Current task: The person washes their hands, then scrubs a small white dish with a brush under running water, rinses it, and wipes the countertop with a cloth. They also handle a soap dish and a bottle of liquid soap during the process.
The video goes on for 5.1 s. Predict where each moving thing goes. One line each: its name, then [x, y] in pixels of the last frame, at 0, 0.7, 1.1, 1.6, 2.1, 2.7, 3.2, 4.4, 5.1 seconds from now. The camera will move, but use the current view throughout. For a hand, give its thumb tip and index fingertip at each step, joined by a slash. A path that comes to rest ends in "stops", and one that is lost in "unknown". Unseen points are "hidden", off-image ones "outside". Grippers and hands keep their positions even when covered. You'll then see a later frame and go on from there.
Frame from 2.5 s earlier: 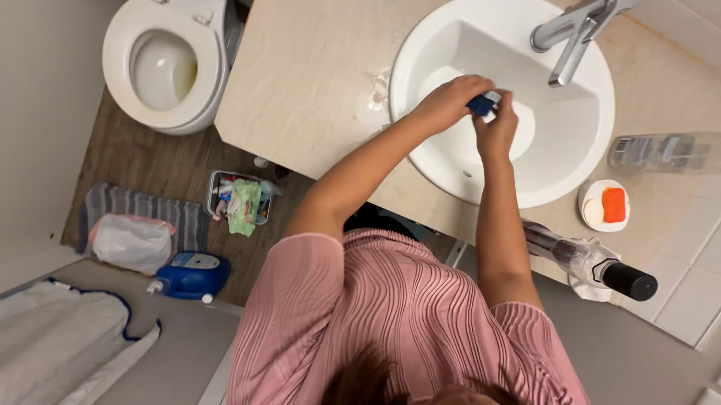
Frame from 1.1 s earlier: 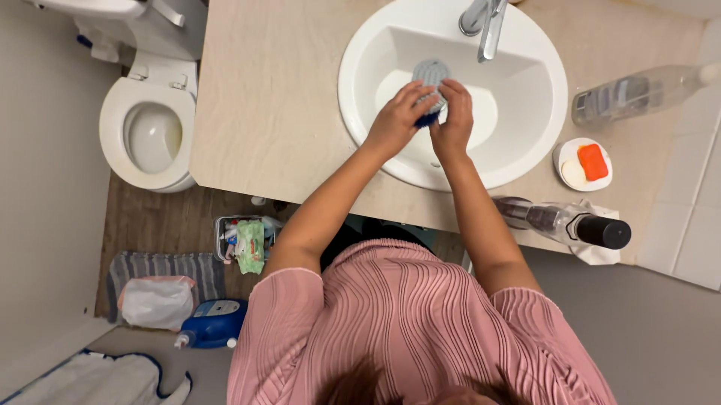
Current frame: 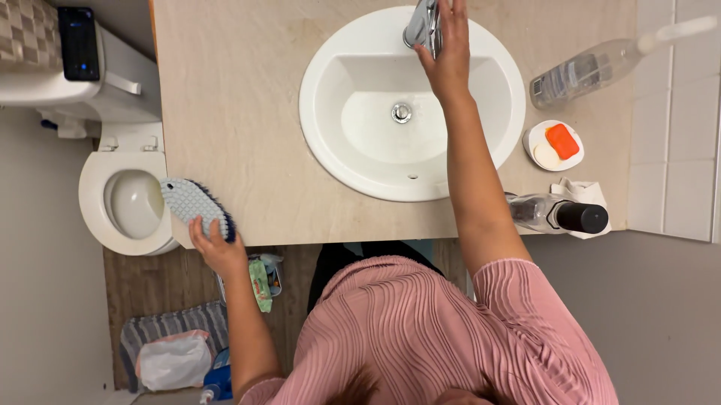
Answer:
chrome faucet lever: [434, 23] [434, 22] [430, 43] [435, 60] [437, 44] [441, 21] stops
left hand: [235, 230]/[216, 220] [263, 230]/[226, 204] [360, 134]/[347, 105] [406, 102]/[400, 69] [406, 105]/[402, 85] [388, 85]/[411, 75] [362, 71]/[383, 58] [381, 95]/[410, 90] outside
right hand: [418, 44]/outside [437, 23]/outside [440, 31]/[445, 1] [434, 40]/[434, 39] unknown

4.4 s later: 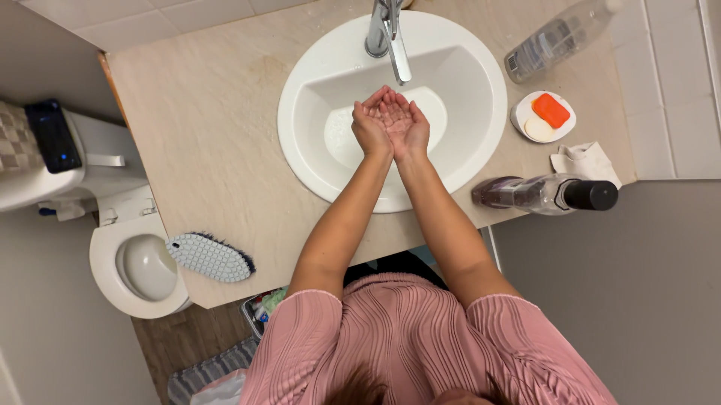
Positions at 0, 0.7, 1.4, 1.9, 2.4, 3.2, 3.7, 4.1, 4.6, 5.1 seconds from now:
left hand: [357, 102]/[385, 90] [334, 13]/[355, 1] [356, 90]/[378, 76] [349, 87]/[373, 70] [358, 11]/[375, 12] [354, 106]/[379, 88] [341, 16]/[364, 10] [357, 93]/[378, 81] [343, 69]/[367, 48] [335, 40]/[354, 28]
right hand: [414, 102]/[399, 95] [457, 4]/[436, 6] [410, 86]/[396, 80] [409, 81]/[392, 74] unknown

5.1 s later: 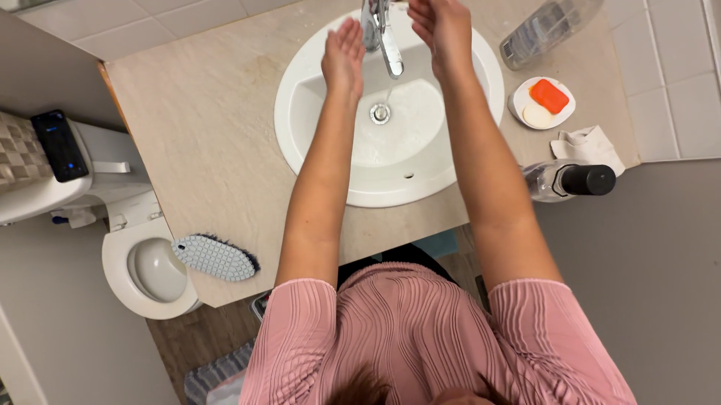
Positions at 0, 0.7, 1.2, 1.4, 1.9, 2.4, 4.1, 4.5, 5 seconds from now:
left hand: [334, 31]/[353, 19] [351, 83]/[371, 62] [346, 1]/outside [358, 74]/[377, 62] [338, 76]/[359, 55] [337, 19]/[356, 8] [323, 43]/[341, 19] [346, 102]/[363, 85] [343, 96]/[362, 81]
right hand: [432, 2]/[416, 7] [430, 77]/[418, 68] outside [428, 55]/[409, 56] [426, 74]/[412, 65] outside/[417, 4] [452, 1]/[438, 1] [401, 94]/[384, 88] [390, 89]/[373, 83]

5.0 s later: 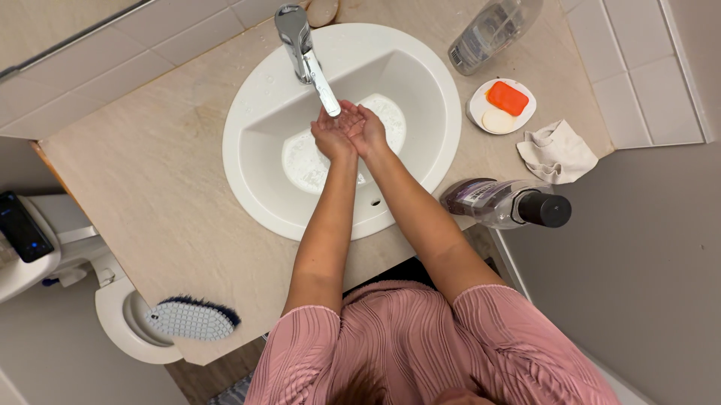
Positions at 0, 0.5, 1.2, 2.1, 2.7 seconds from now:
left hand: [315, 120]/[332, 103] [350, 48]/[360, 37] [306, 132]/[320, 113] [318, 129]/[332, 108] [305, 127]/[321, 106]
right hand: [360, 106]/[343, 103] [415, 55]/[403, 40] [361, 118]/[344, 110] [380, 104]/[363, 94] [361, 108]/[342, 101]

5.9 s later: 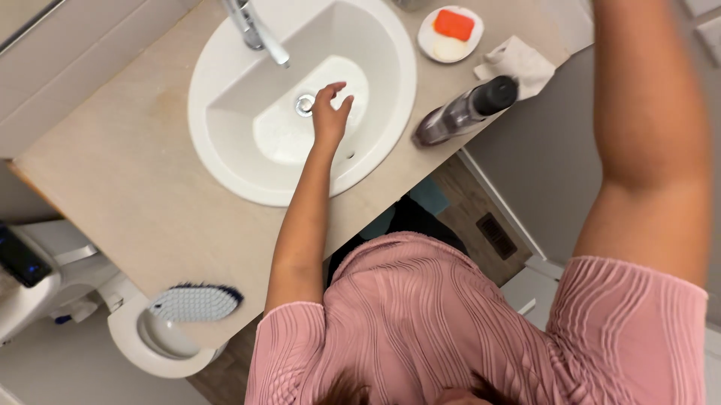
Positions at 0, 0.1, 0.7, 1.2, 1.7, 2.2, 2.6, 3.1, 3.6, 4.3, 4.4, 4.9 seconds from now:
black-capped bottle of purple liquid: [461, 115] [461, 115] [407, 155] [265, 129] [108, 193] [116, 192] [122, 190] [139, 210] stops
left hand: [350, 97]/[343, 85] [352, 107]/[347, 97] [374, 130]/[374, 120] [252, 130]/[262, 116] [139, 201]/[121, 197] [139, 200]/[124, 192] [148, 200]/[138, 188] [175, 183]/[171, 174] [285, 92]/[276, 79] outside outside outside

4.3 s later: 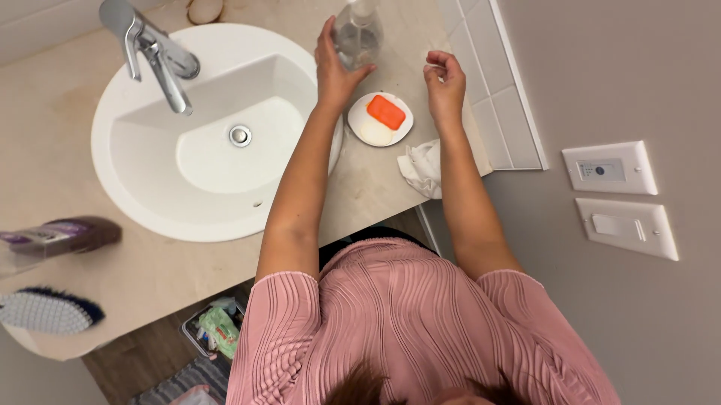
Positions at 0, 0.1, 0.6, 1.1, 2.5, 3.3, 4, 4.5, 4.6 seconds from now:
clear spray bottle: [356, 36] [355, 39] [351, 41] [324, 77] [186, 191] [183, 209] [119, 286] [134, 280] [134, 280]
white soap dish with soaps: [380, 119] [380, 119] [380, 119] [389, 117] [309, 142] [278, 183] [184, 243] [195, 229] [192, 227]
left hand: [374, 72]/[331, 22] [372, 66]/[331, 24] [375, 64]/[329, 28] [351, 94]/[297, 67] [221, 193]/[158, 198] [218, 210]/[159, 225] [147, 272]/[95, 312] [185, 271]/[161, 294] [192, 260]/[179, 265]
right hand: [427, 69]/[429, 56] [429, 77]/[432, 65] [422, 119]/[422, 113] [416, 123]/[420, 107] [316, 172]/[299, 113] [286, 210]/[262, 158] [209, 263]/[166, 229] [218, 249]/[177, 213] [216, 248]/[175, 212]

